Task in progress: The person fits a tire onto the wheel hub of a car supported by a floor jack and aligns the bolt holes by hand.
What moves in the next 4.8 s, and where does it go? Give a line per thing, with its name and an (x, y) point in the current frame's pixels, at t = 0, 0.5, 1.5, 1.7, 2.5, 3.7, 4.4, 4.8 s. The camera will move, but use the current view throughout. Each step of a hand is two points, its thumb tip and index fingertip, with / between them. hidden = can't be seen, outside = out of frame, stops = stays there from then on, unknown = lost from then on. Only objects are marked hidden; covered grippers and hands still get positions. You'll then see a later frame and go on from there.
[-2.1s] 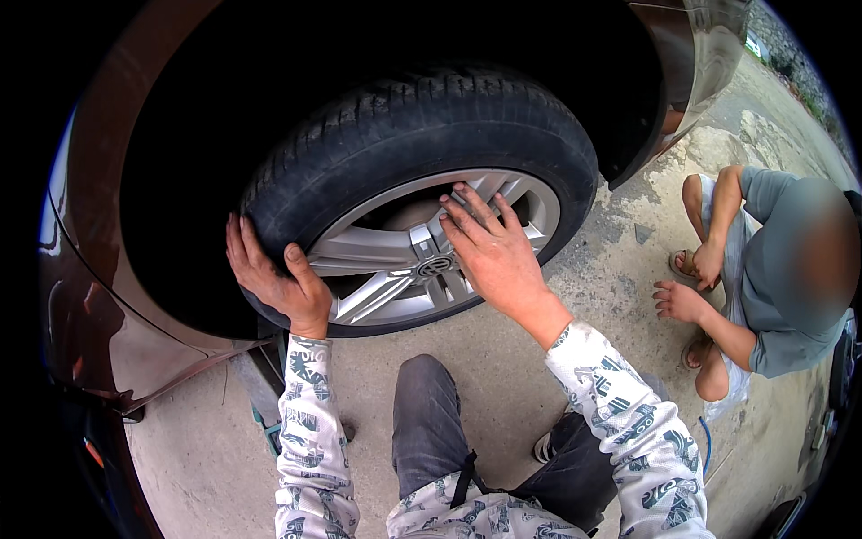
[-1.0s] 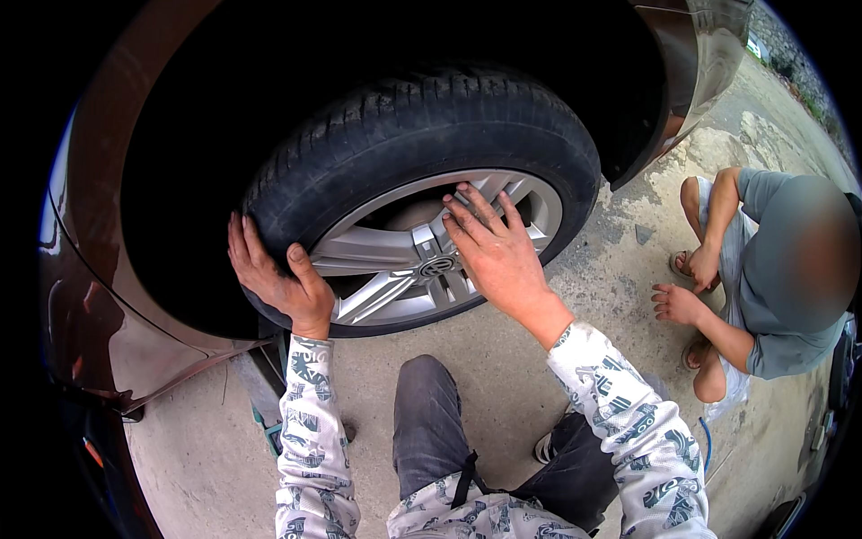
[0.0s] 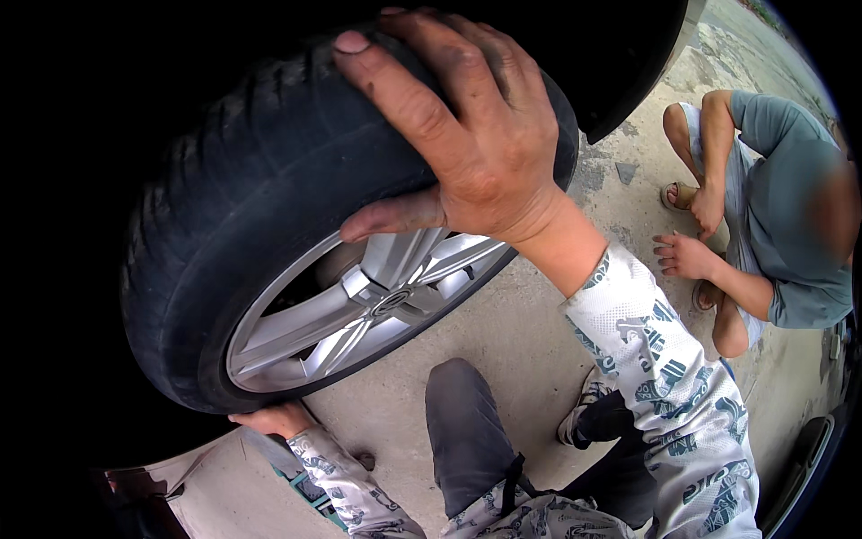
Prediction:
car wheel with black tire and silver rim: (343, 249) (417, 194) (360, 251) (349, 254) (349, 245) (345, 237) (333, 249) (351, 228)
left hand: (227, 415)/(234, 385) (91, 391)/(79, 370) (240, 451)/(220, 433) (183, 515)/(140, 495) unknown
right hand: (341, 239)/(327, 66) (526, 219)/(564, 184) (387, 258)/(415, 147) (373, 284)/(392, 188) (514, 241)/(544, 223) (490, 261)/(505, 254) (345, 300)/(343, 256) (449, 276)/(458, 249)

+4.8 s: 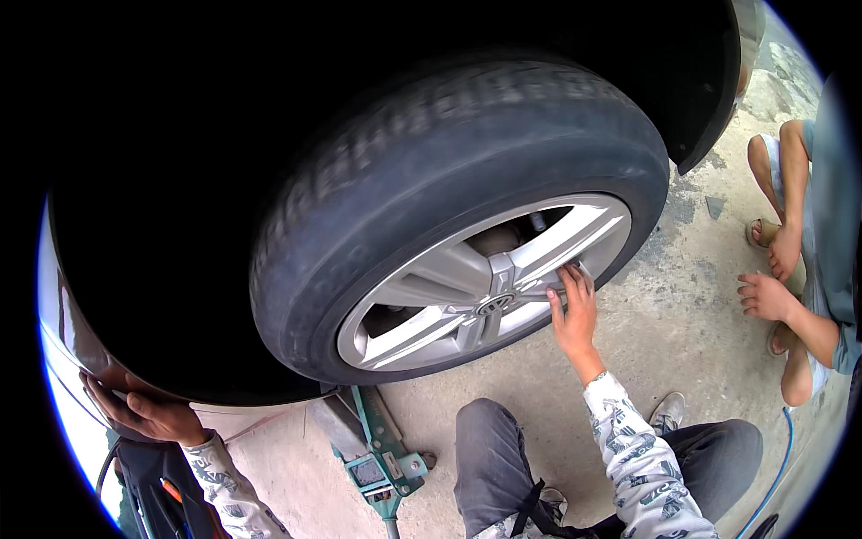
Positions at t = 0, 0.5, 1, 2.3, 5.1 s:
left hand: (127, 404)/(87, 380) (123, 405)/(86, 380) (128, 402)/(88, 380) (121, 403)/(88, 381) (113, 390)/(98, 380)
right hand: (548, 290)/(559, 266) (473, 337)/(487, 322) (481, 331)/(489, 288) unknown

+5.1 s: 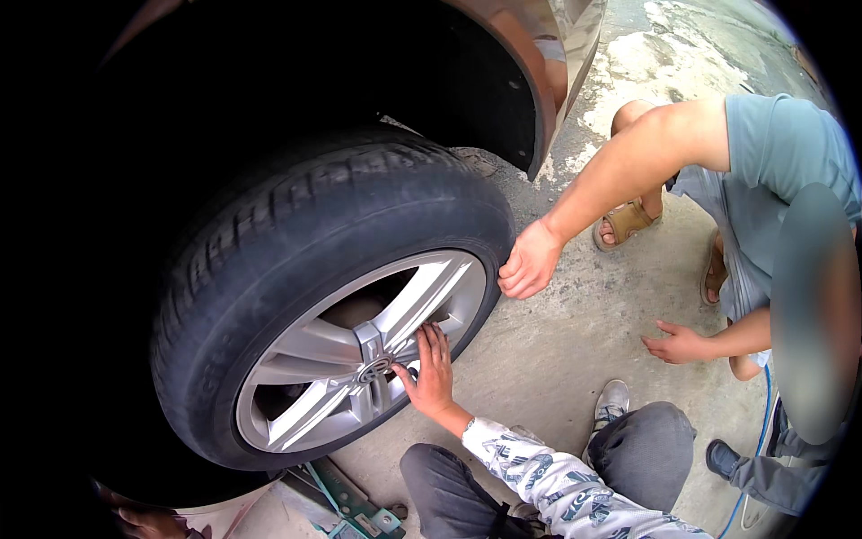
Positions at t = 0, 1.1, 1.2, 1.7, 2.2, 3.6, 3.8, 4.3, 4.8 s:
car wheel with black tire and silver rim: (339, 307) (321, 312) (315, 314) (332, 306) (336, 306) (336, 302) stops
right hand: (391, 365)/(419, 325) (364, 374)/(370, 332) (366, 363)/(372, 314) (390, 356)/(412, 313) (401, 359)/(421, 321) stops

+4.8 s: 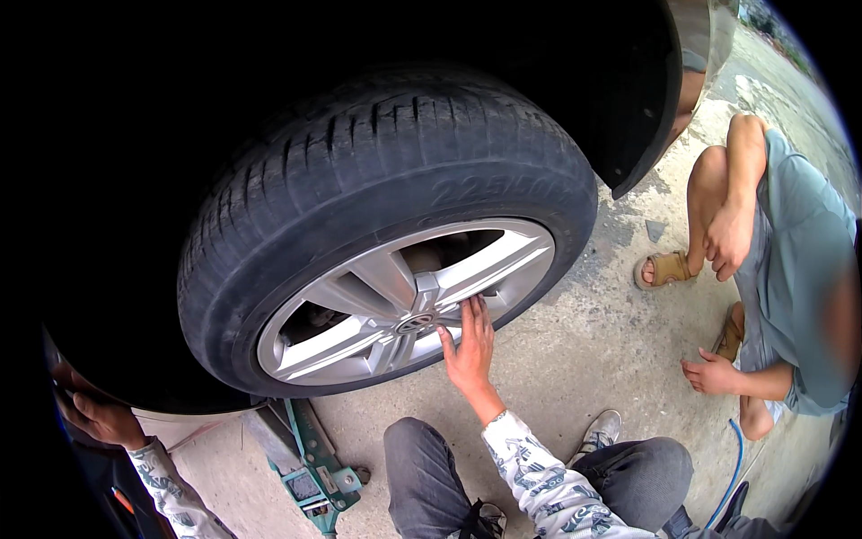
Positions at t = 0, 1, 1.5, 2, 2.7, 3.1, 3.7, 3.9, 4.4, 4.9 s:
car wheel with black tire and silver rim: (391, 243) (384, 264) (382, 260) (388, 261) stops
left hand: (76, 397)/(62, 370) (227, 430)/(175, 374) (375, 369)/(354, 329) (389, 347)/(368, 315) stops
right hand: (440, 328)/(468, 294) (452, 307)/(468, 261) (472, 296)/(467, 242) stops

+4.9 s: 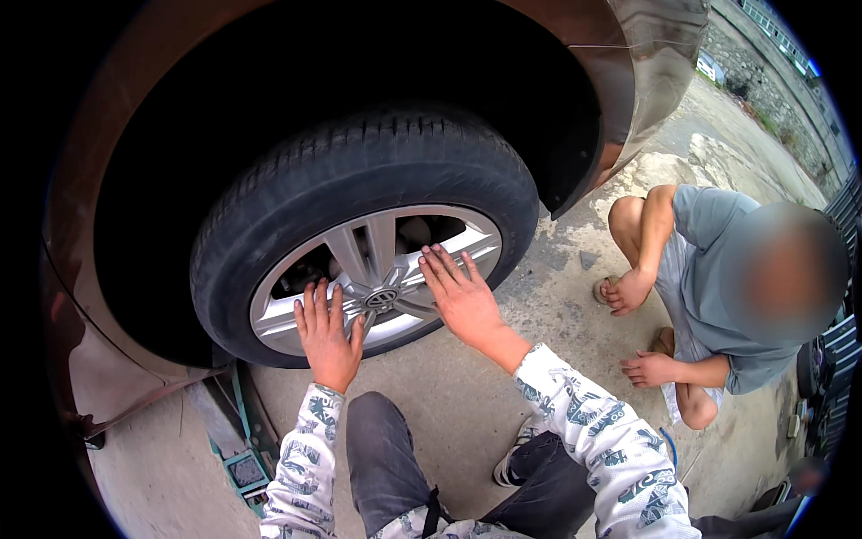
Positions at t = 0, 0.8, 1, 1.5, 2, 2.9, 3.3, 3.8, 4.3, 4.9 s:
left hand: (360, 317)/(338, 286) (363, 317)/(337, 284) (364, 318)/(336, 285) (371, 319)/(341, 285) (378, 322)/(351, 287) (379, 323)/(350, 287) (380, 318)/(349, 285) (381, 311)/(351, 278) (375, 316)/(348, 283) (382, 316)/(359, 282)
right hand: (441, 296)/(427, 257) (454, 293)/(455, 242) stops

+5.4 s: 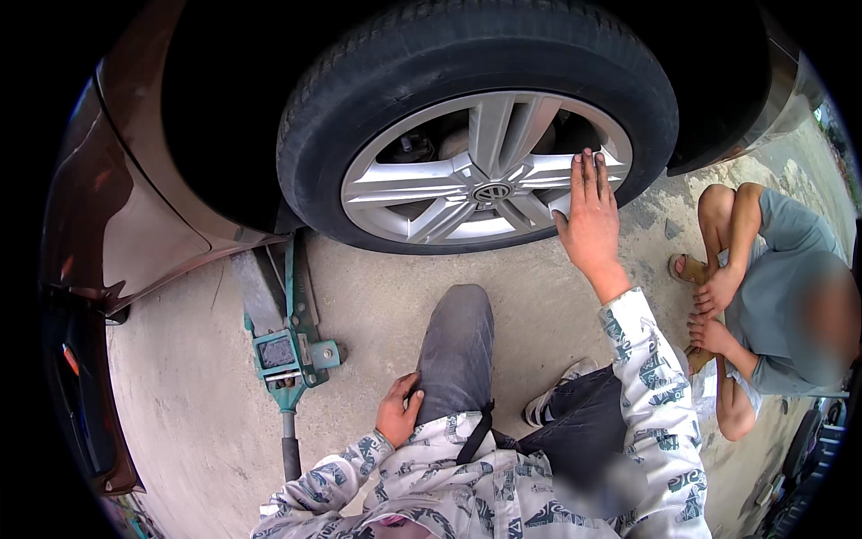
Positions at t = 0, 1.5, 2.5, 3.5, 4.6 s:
left hand: (421, 391)/(420, 376) (431, 447)/(437, 434) (421, 420)/(422, 409) (384, 423)/(393, 422) (289, 380)/(332, 388)
right hand: (563, 209)/(580, 154) (450, 428)/(448, 417) (406, 430)/(404, 419) (405, 435)/(400, 422) (346, 400)/(362, 388)

